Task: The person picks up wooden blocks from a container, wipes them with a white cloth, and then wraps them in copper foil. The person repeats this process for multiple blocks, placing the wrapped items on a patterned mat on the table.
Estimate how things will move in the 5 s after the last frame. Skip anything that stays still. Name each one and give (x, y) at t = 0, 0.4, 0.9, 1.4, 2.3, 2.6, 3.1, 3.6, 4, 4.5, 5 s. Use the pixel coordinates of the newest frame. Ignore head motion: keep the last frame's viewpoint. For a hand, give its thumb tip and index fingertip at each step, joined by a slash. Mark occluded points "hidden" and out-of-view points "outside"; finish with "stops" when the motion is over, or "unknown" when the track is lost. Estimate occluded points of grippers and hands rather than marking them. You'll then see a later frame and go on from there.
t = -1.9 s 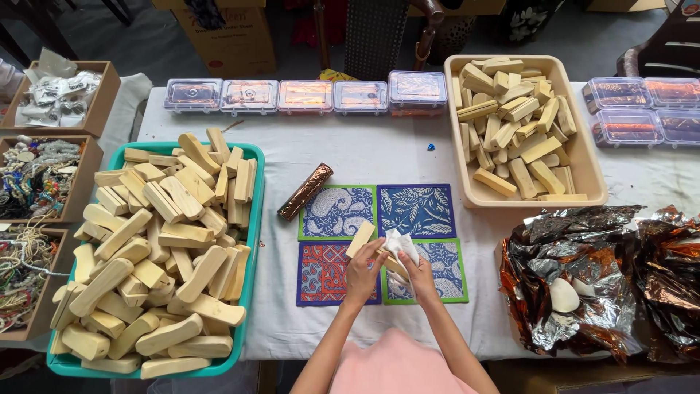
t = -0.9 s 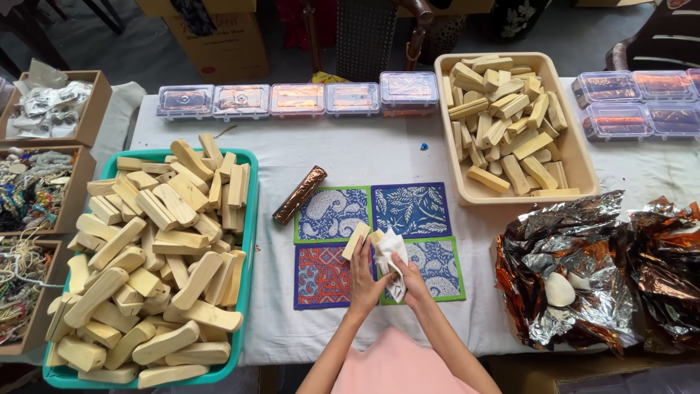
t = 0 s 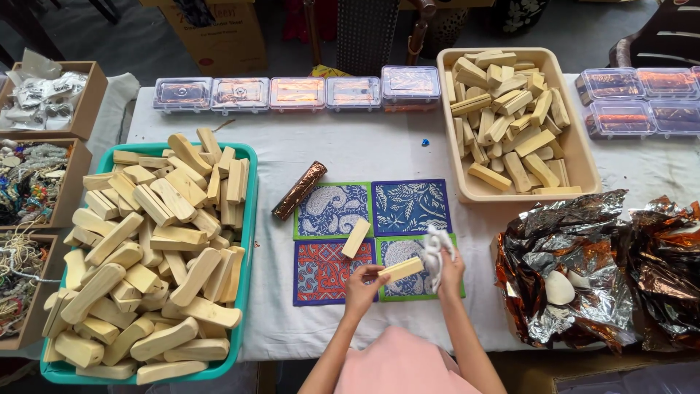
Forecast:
white cloth: (435, 252) (513, 198) (481, 184) (487, 193) stops
pale wooden block: (401, 269) (378, 268) (374, 264) (385, 255) (405, 249) (413, 251) (412, 253) (387, 253) (389, 255) (389, 256) (378, 255)
pale wooden block: (355, 239) (355, 239) (355, 239) (355, 239) (354, 238) (364, 242) (363, 244) (379, 253) (381, 256) (381, 256) (377, 248)
left hand: (387, 276)/(382, 269) (363, 277)/(364, 274) (360, 275)/(361, 273) (369, 266)/(375, 267) (357, 245)/(339, 231) (372, 250)/(358, 230) (372, 254)/(362, 238) (386, 254)/(377, 243) (388, 258)/(381, 249) (388, 258)/(380, 248) (368, 263)/(371, 246)
right hand: (441, 247)/(440, 240) (481, 206)/(516, 193) (444, 209)/(470, 185) (387, 254)/(382, 251) (407, 249)/(408, 240) (418, 244)/(409, 240) (421, 243)/(411, 235) (389, 250)/(388, 236) (391, 249)/(389, 236) (391, 251)/(389, 239) (387, 260)/(380, 237)

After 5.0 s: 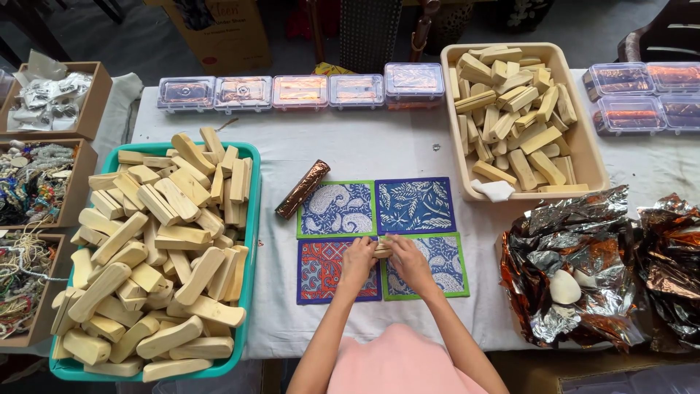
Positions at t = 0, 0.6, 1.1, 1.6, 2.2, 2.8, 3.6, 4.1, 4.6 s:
left hand: (373, 261)/(376, 244) (359, 263)/(354, 243) (365, 255)/(364, 237) (365, 258)/(364, 239) (363, 260)/(363, 241) (361, 260)/(361, 241) (360, 258)/(362, 239) stops

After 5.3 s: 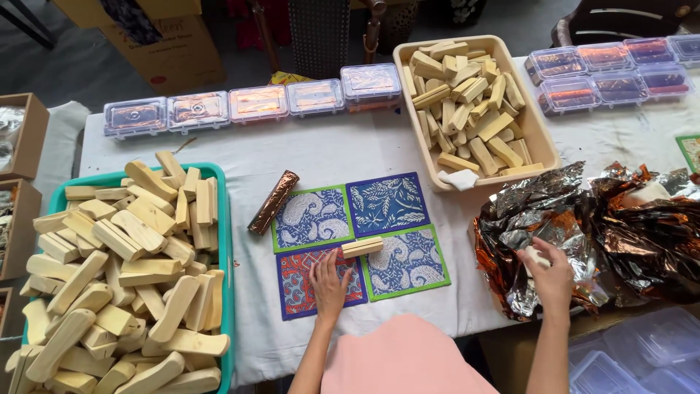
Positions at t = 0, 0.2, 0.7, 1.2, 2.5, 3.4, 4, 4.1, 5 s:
pale wooden block: (363, 250) (363, 250) (363, 250) (363, 250) (363, 250) hidden hidden hidden (408, 243)
pale wooden block: (362, 244) (362, 244) (362, 244) (362, 244) (362, 244) hidden hidden hidden (412, 239)
copper foil sheet: hidden hidden (550, 243) (540, 235) (595, 240) (371, 220) (362, 249) (343, 239) (361, 224)
white stone: (537, 258) (535, 260) hidden hidden (549, 275) stops
left hand: (352, 270)/(334, 249) (352, 269)/(337, 250) (350, 269)/(337, 252) (350, 270)/(338, 252) (348, 269)/(335, 251) (339, 254)/(350, 252) (329, 251)/(328, 253) (317, 248)/(311, 247) (379, 275)/(374, 260)
right hand: (522, 250)/(536, 238) (519, 258)/(528, 254) (533, 256)/(538, 255) (511, 240)/(521, 236) (654, 251)/(654, 254) (450, 238)/(448, 235) (433, 246)/(433, 237) (416, 248)/(420, 231) (413, 254)/(417, 235)

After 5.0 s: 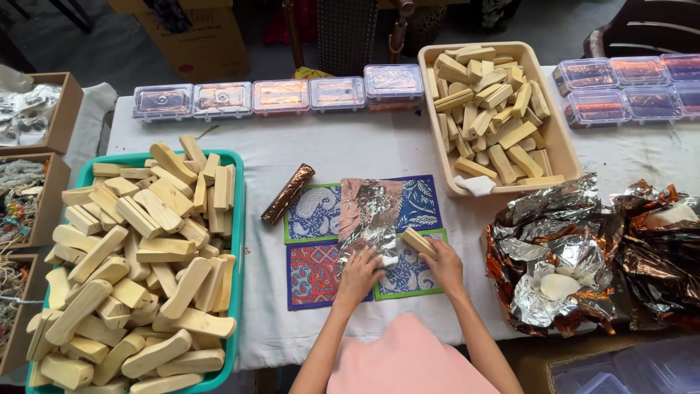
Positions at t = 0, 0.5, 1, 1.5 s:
pale wooden block: (416, 244) (371, 240) (372, 248) (366, 258)
pale wooden block: (420, 240) (373, 234) (372, 241) (366, 253)
left hand: (383, 273)/(380, 258) (393, 292)/(389, 260) (343, 266)/(342, 256) (350, 261)/(342, 245)
right hand: (419, 255)/(425, 237) (379, 250)/(376, 231) (379, 254)/(375, 235) (375, 268)/(366, 247)

